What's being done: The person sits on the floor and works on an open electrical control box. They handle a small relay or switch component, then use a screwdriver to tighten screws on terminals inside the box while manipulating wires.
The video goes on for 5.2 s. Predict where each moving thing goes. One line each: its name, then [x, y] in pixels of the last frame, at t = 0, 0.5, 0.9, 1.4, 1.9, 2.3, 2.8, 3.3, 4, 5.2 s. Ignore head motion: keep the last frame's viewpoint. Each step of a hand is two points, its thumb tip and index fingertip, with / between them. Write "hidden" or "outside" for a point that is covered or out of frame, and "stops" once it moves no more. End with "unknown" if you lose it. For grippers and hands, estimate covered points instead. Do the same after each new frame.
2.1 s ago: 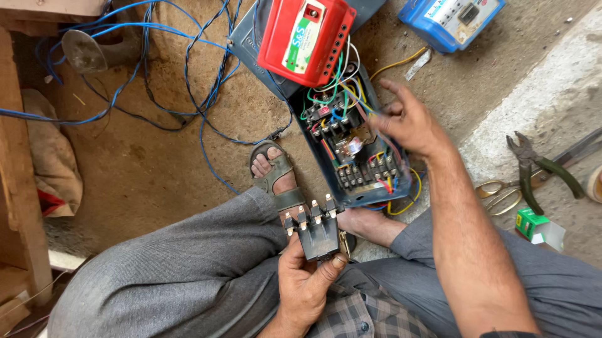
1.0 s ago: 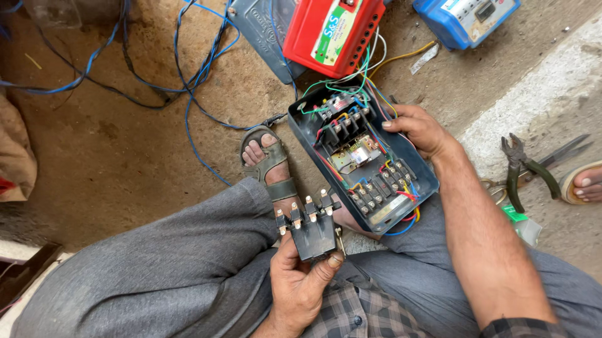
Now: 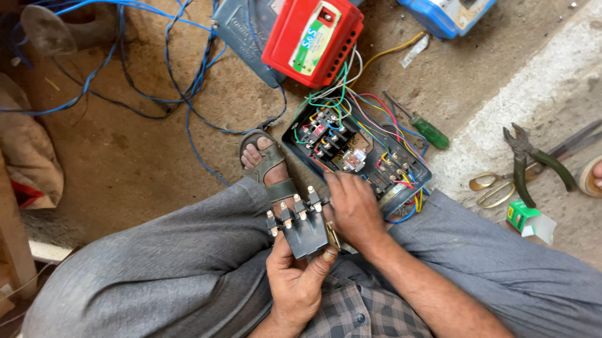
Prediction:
open dark grey electrical control box: [356, 156] [367, 148] [369, 126] [418, 109] [409, 119] [385, 125] [427, 134] [404, 163] [393, 169] [358, 162]
black and brass relay contact assembly: [304, 228] [305, 233] [302, 236] [293, 243] [299, 249] [302, 247] [310, 250] [309, 244] [279, 228] [287, 232]
left hand: [332, 254]/[322, 237] [331, 260]/[319, 236] [327, 263]/[318, 243] [316, 273]/[304, 241] [320, 278]/[307, 244] [322, 279]/[310, 246] [329, 282]/[313, 249] [330, 274]/[320, 244] [306, 254]/[298, 240] [313, 259]/[305, 243]
right hand: [327, 205]/[329, 173] [348, 182]/[347, 173] [380, 118]/[392, 123] [429, 54]/[424, 66] [416, 84]/[428, 87] [378, 92]/[393, 93] [439, 100]/[451, 108] [381, 204]/[394, 195] [372, 211]/[376, 207] [333, 201]/[331, 191]

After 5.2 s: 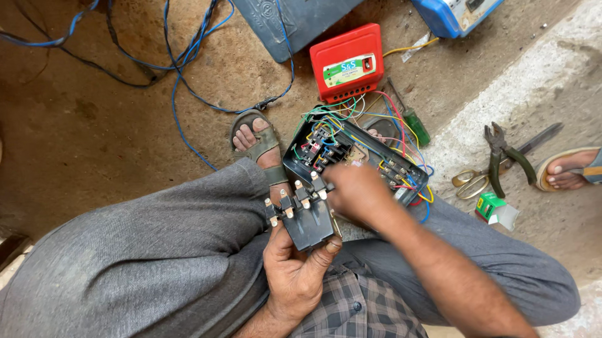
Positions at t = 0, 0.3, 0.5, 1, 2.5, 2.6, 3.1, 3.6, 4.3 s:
open dark grey electrical control box: [356, 158] [366, 169] stops
black and brass relay contact assembly: [306, 218] [313, 220] [318, 220] [320, 222] [317, 209] [317, 211] [322, 213] [340, 210] [414, 238]
red box with S&S label: [347, 64] [351, 70] [348, 73] [365, 94] [392, 80] stops
left hand: [334, 246]/[324, 230] [341, 247]/[330, 228] [345, 248]/[333, 229] [347, 251]/[335, 232] [345, 237]/[334, 222] [346, 239]/[335, 222] [352, 240]/[340, 223] [361, 241]/[358, 216] [412, 258]/[418, 230]
right hand: [334, 193]/[332, 183] [379, 91]/[364, 26] [374, 99]/[365, 28] [378, 119]/[400, 86] [358, 56]/[365, 45] [356, 54]/[365, 38] [356, 48]/[361, 36] [454, 81]/[463, 76] [459, 263]/[469, 257]

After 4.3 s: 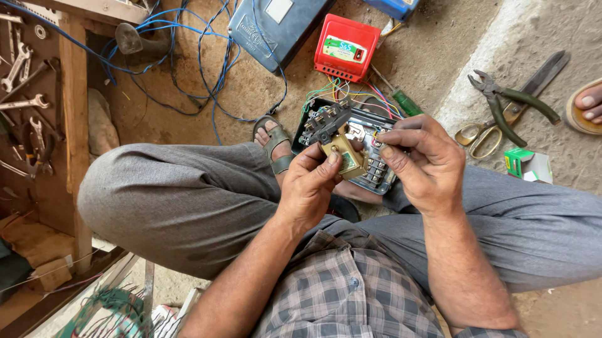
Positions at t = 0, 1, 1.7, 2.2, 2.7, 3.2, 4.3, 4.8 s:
open dark grey electrical control box: [362, 136] [362, 136] [362, 136] [362, 136] [362, 136] [362, 136] [352, 135] [323, 124]
black and brass relay contact assembly: [338, 141] [328, 134] [322, 135] [323, 133] [311, 129] [288, 127] [268, 124] [287, 133]
left hand: [335, 155]/[348, 139] [323, 144]/[338, 131] [318, 146]/[334, 133] [320, 152]/[334, 131] [328, 160]/[321, 125] [302, 154]/[289, 116] [279, 161]/[270, 119] [297, 170]/[294, 121]
right hand: [383, 152]/[386, 140] [357, 159]/[350, 151] [357, 157]/[358, 124] [358, 156]/[368, 118] [350, 161]/[364, 111] [380, 146]/[402, 100] [319, 169]/[318, 149] [328, 151]/[323, 134]

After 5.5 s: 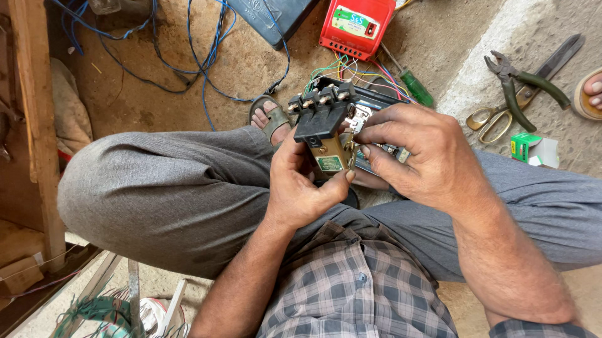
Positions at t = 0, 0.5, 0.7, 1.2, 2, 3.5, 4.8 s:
black and brass relay contact assembly: [325, 130] [335, 133] [335, 133] [332, 130] [329, 128] [343, 142] [346, 137]
left hand: [348, 175]/[335, 126] [349, 175]/[343, 137] [349, 175]/[342, 140] [349, 173]/[345, 136] [344, 166]/[339, 133] [359, 188]/[354, 142] [335, 156]/[353, 132]
right hand: [369, 153]/[365, 134] [364, 161]/[365, 142] [365, 157]/[367, 141] [374, 149]/[371, 135] [366, 151]/[366, 146] [379, 162]/[375, 153] [379, 159]/[375, 145]

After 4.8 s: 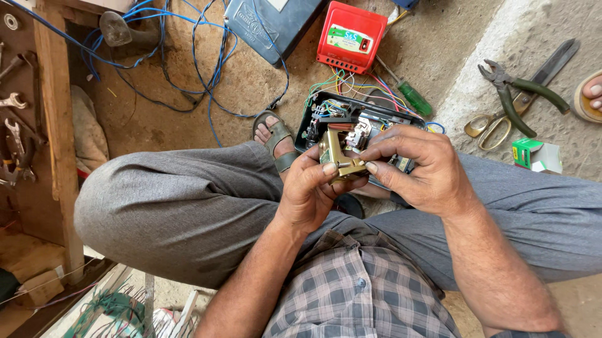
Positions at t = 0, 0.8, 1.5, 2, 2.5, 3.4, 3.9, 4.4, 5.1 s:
black and brass relay contact assembly: [340, 148] [333, 148] [399, 172] [395, 190] [389, 190] [347, 212] [383, 195] [327, 182] [310, 163]
left hand: [329, 167]/[347, 144] [365, 178]/[352, 143] [350, 165]/[335, 132] [359, 151]/[363, 135] [365, 154]/[367, 135] [343, 163]/[334, 143] [367, 156]/[365, 144] [298, 56]/[299, 55] [314, 61]/[313, 60]
right hand: [372, 169]/[367, 155] [366, 179]/[371, 139] [402, 155]/[391, 129] [392, 155]/[394, 148] [382, 158]/[393, 149] [367, 156]/[365, 144] [379, 183]/[374, 148] [351, 152]/[338, 129] [341, 144]/[323, 125]

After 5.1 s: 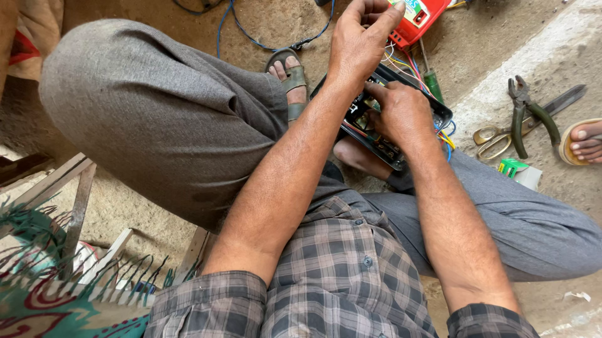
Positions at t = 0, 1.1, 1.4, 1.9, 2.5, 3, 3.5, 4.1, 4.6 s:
open dark grey electrical control box: [381, 127] [388, 120] [387, 95] [390, 75] [387, 64] stops
black and brass relay contact assembly: [369, 111] [427, 110] [427, 110] [427, 110] [425, 36] [416, 47] [411, 47] stops
green-handled screwdriver: [431, 79] [431, 79] [431, 79] [431, 79] [433, 78] [461, 41] [434, 24] [427, 22] [423, 23]
left hand: [397, 8]/[389, 9] [331, 80]/[326, 81] [339, 45]/[335, 43] [373, 44]/[371, 27] [379, 89]/[384, 35] [378, 91]/[382, 47] [385, 89]/[396, 47] [384, 85]/[390, 41] [384, 85]/[391, 42]
right hand: [374, 114]/[364, 86] [422, 103]/[430, 98] [425, 92]/[432, 86] [413, 91]/[423, 86] [426, 99]/[442, 87] [467, 48]/[478, 31] [434, 34]/outside [430, 28]/outside [427, 31]/outside

